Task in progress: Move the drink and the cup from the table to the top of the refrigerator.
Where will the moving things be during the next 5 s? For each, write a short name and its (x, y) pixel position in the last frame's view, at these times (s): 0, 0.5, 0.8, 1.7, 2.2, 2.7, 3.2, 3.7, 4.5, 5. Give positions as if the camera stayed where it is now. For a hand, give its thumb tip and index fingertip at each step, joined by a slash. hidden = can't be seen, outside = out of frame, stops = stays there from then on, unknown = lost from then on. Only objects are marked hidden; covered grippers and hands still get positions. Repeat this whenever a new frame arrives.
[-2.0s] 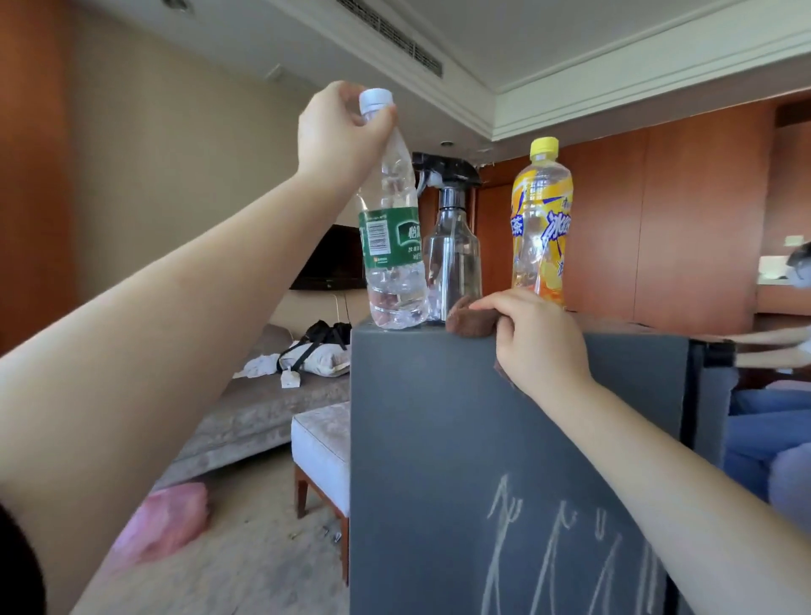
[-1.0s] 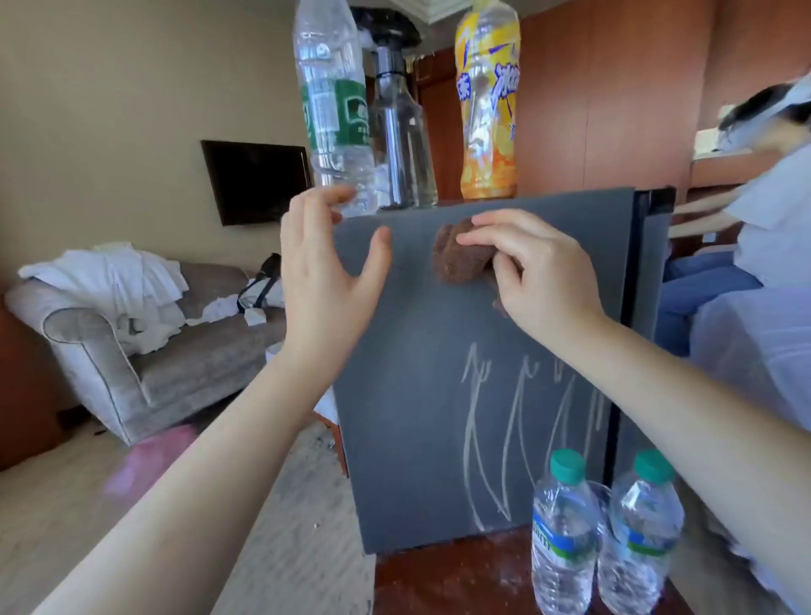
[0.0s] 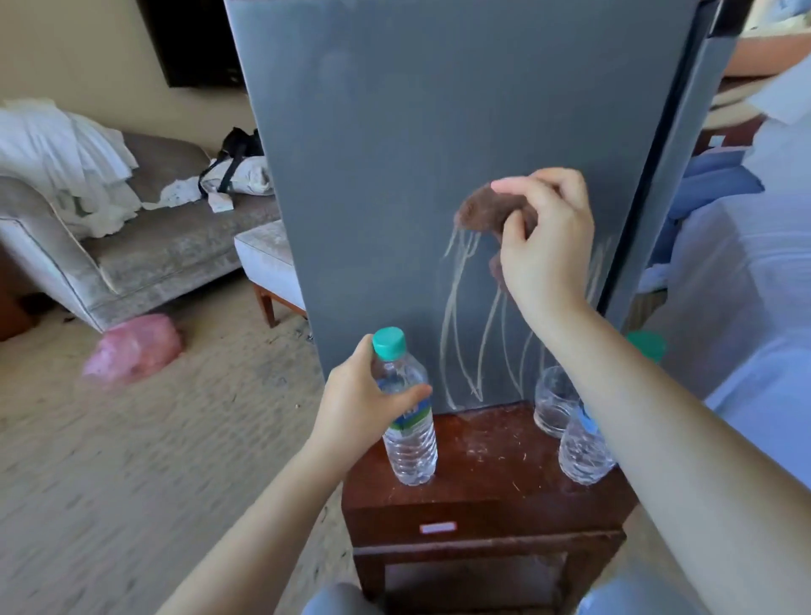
brown cleaning cloth: (489, 213) (429, 419) (436, 315) (442, 426) (444, 433) (545, 466) (648, 515) (570, 250) (501, 382) (484, 419)
teal-capped water bottle with blue label: (404, 408) (375, 388) (375, 388) (377, 390) (380, 388) (373, 396) stops
teal-capped water bottle with blue label: (593, 437) (593, 437) (593, 437) (593, 437) (593, 437) (593, 437) (597, 394) (464, 353) (459, 394) (454, 371)
left hand: (429, 388)/(396, 353) (400, 373)/(366, 343) (397, 373)/(362, 347) (401, 372)/(363, 348) (405, 362)/(358, 322) (583, 388)/(571, 349) (626, 410)/(584, 357) (492, 357)/(443, 325) (494, 402)/(443, 361) (483, 385)/(436, 345)
right hand: (527, 221)/(496, 187) (453, 430)/(435, 413) (472, 316)/(448, 301) (468, 440)/(449, 415) (468, 435)/(445, 409) (581, 481)/(553, 451) (673, 538)/(643, 494) (614, 263)/(590, 237) (526, 383)/(500, 367) (483, 438)/(471, 415)

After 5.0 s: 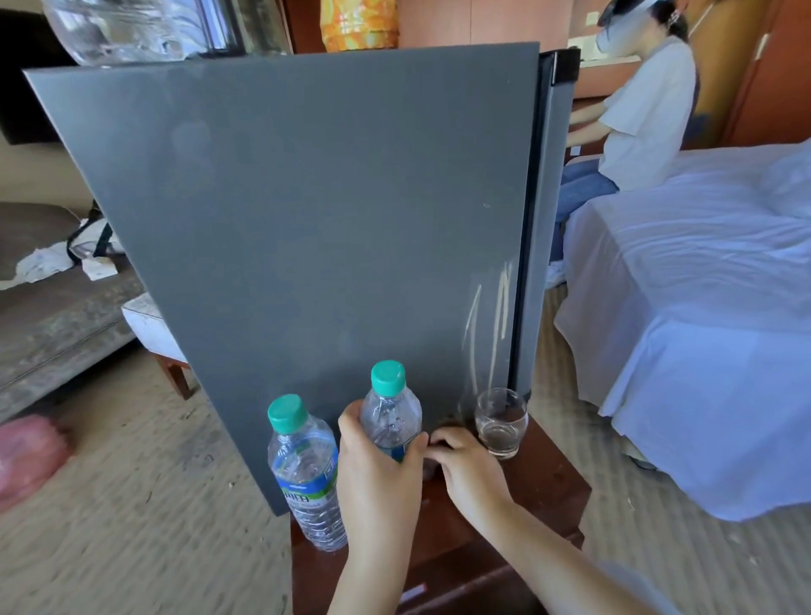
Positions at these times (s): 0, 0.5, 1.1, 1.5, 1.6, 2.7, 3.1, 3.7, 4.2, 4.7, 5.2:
brown cleaning cloth: (433, 459) (481, 469) (568, 459) (570, 335) (545, 257) (464, 298) (476, 415) (463, 435) (512, 420) (474, 431) (527, 437)
small clear drinking glass: (501, 422) (501, 422) (501, 417) (506, 422) (495, 431) (482, 453) (478, 461) (484, 476) (483, 474) (482, 471) (478, 451)
left hand: (424, 434)/(368, 403) (418, 420)/(362, 383) (527, 431)/(478, 387) (535, 429)/(485, 396) (522, 434)/(472, 399) (515, 464)/(463, 421) (511, 472)/(456, 431) (518, 488)/(459, 446) (518, 484)/(459, 440) (519, 485)/(458, 446) (512, 459)/(453, 423)
right hand: (436, 480)/(419, 460) (517, 472)/(487, 455) (601, 472)/(573, 446) (610, 341)/(584, 319) (590, 262)/(562, 241) (505, 298)/(480, 284) (490, 430)/(474, 427) (456, 463)/(469, 448) (537, 419)/(515, 412) (489, 438)/(468, 422) (549, 453)/(518, 444)

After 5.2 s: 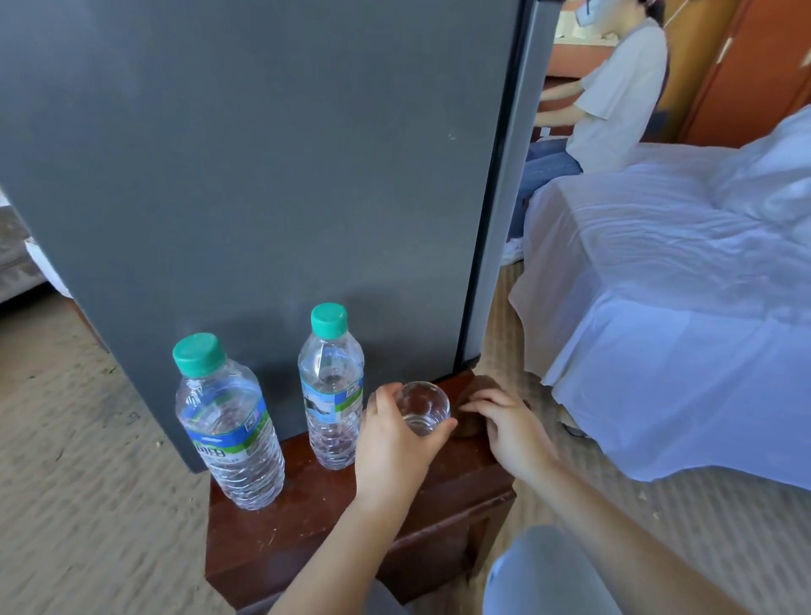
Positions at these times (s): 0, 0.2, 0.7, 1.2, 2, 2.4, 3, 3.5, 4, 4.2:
brown cleaning cloth: (471, 399) (481, 433) (474, 430) (406, 459) (372, 427) (341, 525) (451, 447) (348, 496) (307, 462) (300, 461)
teal-capped water bottle with blue label: (229, 425) (229, 425) (229, 425) (229, 425) (229, 425) (229, 425) (229, 425) (229, 425) (226, 428) (169, 457)
teal-capped water bottle with blue label: (332, 388) (332, 388) (332, 388) (332, 388) (329, 357) (331, 324) (391, 385) (397, 388) stops
small clear drinking glass: (421, 410) (440, 375) (447, 378) (441, 387) stops
left hand: (454, 419)/(397, 380) (469, 384)/(419, 353) (474, 389)/(424, 357) (377, 391)/(371, 376) (334, 282)/(293, 298) (348, 253)/(310, 261) (406, 332)/(376, 327) (191, 365)/(149, 355) (271, 426)/(209, 368) (215, 443)/(144, 413)
right hand: (491, 415)/(462, 406) (499, 447)/(468, 440) (497, 432)/(469, 418) (419, 455)/(401, 435) (367, 431)/(359, 411) (369, 516)/(337, 511) (471, 454)/(458, 435) (368, 506)/(357, 489) (310, 479)/(304, 450) (309, 479)/(304, 441)

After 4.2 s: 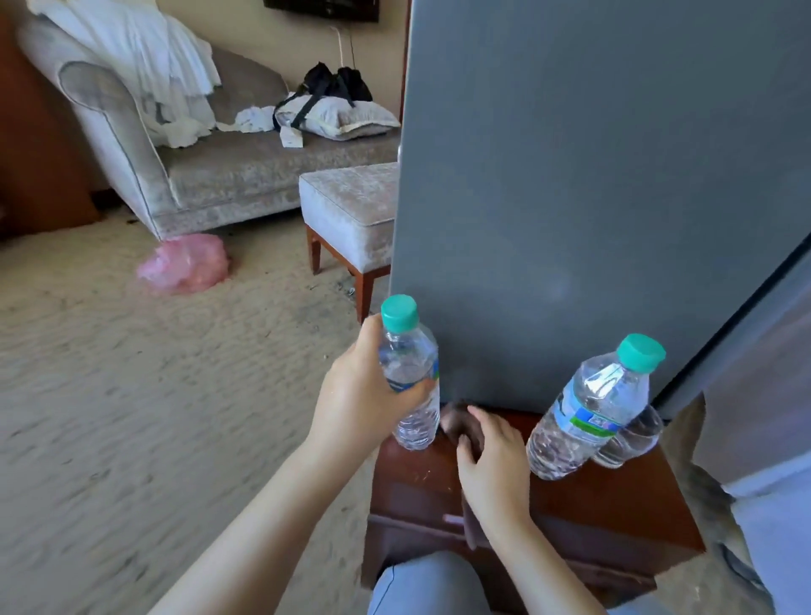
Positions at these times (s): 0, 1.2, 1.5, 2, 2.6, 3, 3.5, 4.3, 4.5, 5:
brown cleaning cloth: (459, 426) (526, 367) (647, 224) outside outside outside (748, 297) (769, 269) outside outside
white-capped water bottle with green label: hidden outside outside outside outside outside (589, 339) (602, 405) stops
teal-capped water bottle with blue label: (409, 374) (461, 393) (563, 416) stops
left hand: (432, 379)/(395, 333) (484, 373)/(455, 301) (528, 145)/(506, 79) outside outside outside (599, 393)/(565, 327) (638, 287)/(618, 221) outside outside
right hand: (461, 445)/(468, 412) (567, 368)/(539, 343) (693, 225)/(662, 193) outside outside outside (786, 272)/(723, 253) outside/(756, 226) outside outside

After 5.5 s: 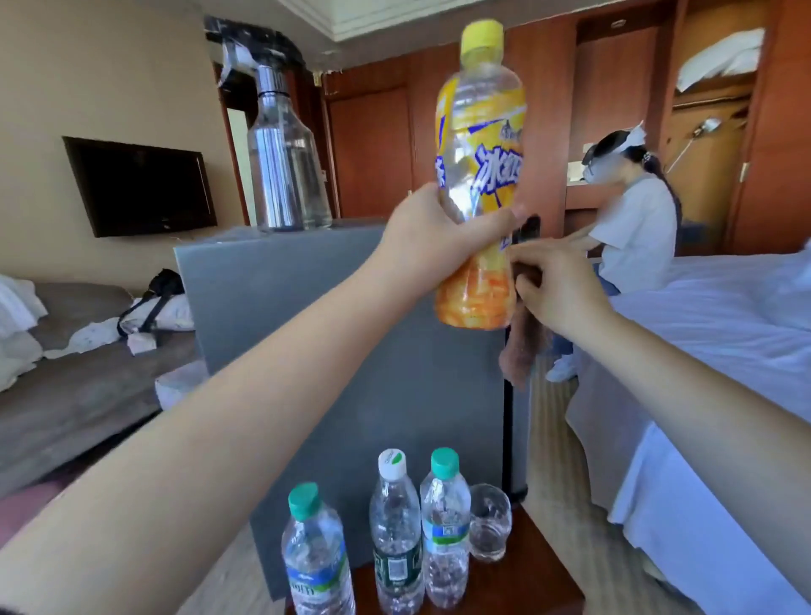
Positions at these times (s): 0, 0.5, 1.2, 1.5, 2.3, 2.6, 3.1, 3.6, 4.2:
brown cleaning cloth: (522, 330) (629, 463) (621, 443) (531, 338) (442, 412) (466, 401) (592, 398) (579, 405) (435, 266)
yellow iced tea bottle: (479, 184) (562, 500) (538, 513) stops
teal-capped water bottle with blue label: (316, 558) (316, 558) (316, 558) (316, 558) (318, 580) (362, 584) (521, 561) (510, 544) (495, 532)
left hand: (527, 212)/(487, 215) (599, 531)/(557, 495) (589, 444)/(534, 394) (443, 390)/(434, 372) (338, 529)/(319, 499) (391, 526)/(370, 495) (528, 511)/(510, 485) (530, 494)/(505, 452) (314, 149)/(237, 104)
right hand: (529, 279)/(500, 267) (647, 445)/(602, 424) (641, 426)/(597, 405) (556, 321)/(518, 298) (468, 389)/(423, 379) (492, 384)/(449, 373) (625, 377)/(571, 352) (606, 390)/(556, 369) (468, 245)/(423, 221)

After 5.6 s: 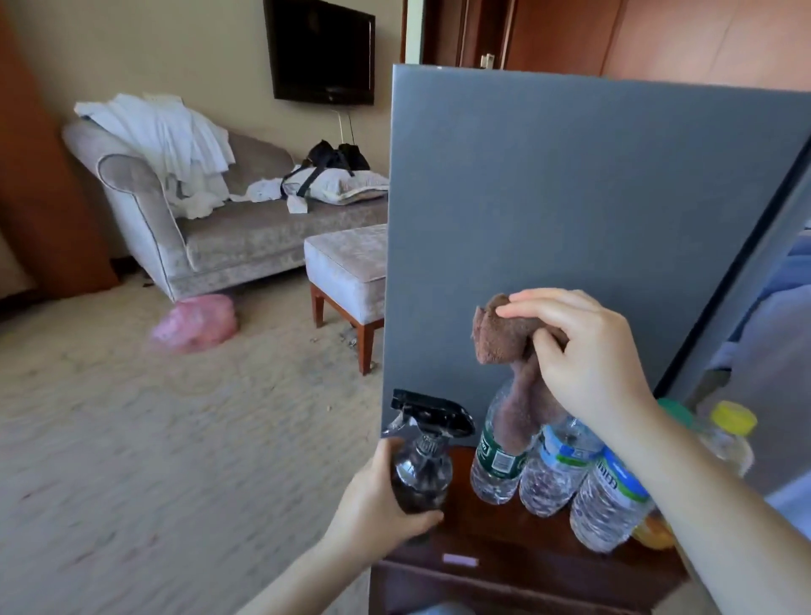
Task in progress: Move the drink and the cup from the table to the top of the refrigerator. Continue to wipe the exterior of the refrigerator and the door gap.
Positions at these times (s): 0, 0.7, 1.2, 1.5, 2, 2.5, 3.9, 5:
brown cleaning cloth: (513, 353) (518, 361) (614, 99) (431, 175) (596, 125) (624, 95) (541, 62) (677, 113)
clear spray bottle with black trigger: (422, 467) (430, 448) (426, 421) (426, 421) (426, 421) (426, 421) hidden hidden
left hand: (446, 518)/(410, 443) (452, 487)/(408, 418) (395, 74)/(390, 29) (360, 22)/(385, 1) (431, 44)/(425, 86) outside/(444, 63) (462, 82)/(454, 92) (450, 87)/(449, 93)
right hand: (552, 335)/(501, 313) (556, 344)/(506, 323) (685, 82)/(652, 11) (413, 82)/(396, 44) (634, 55)/(636, 73) (660, 37)/(668, 82) (525, 70)/(528, 73) (669, 99)/(662, 95)

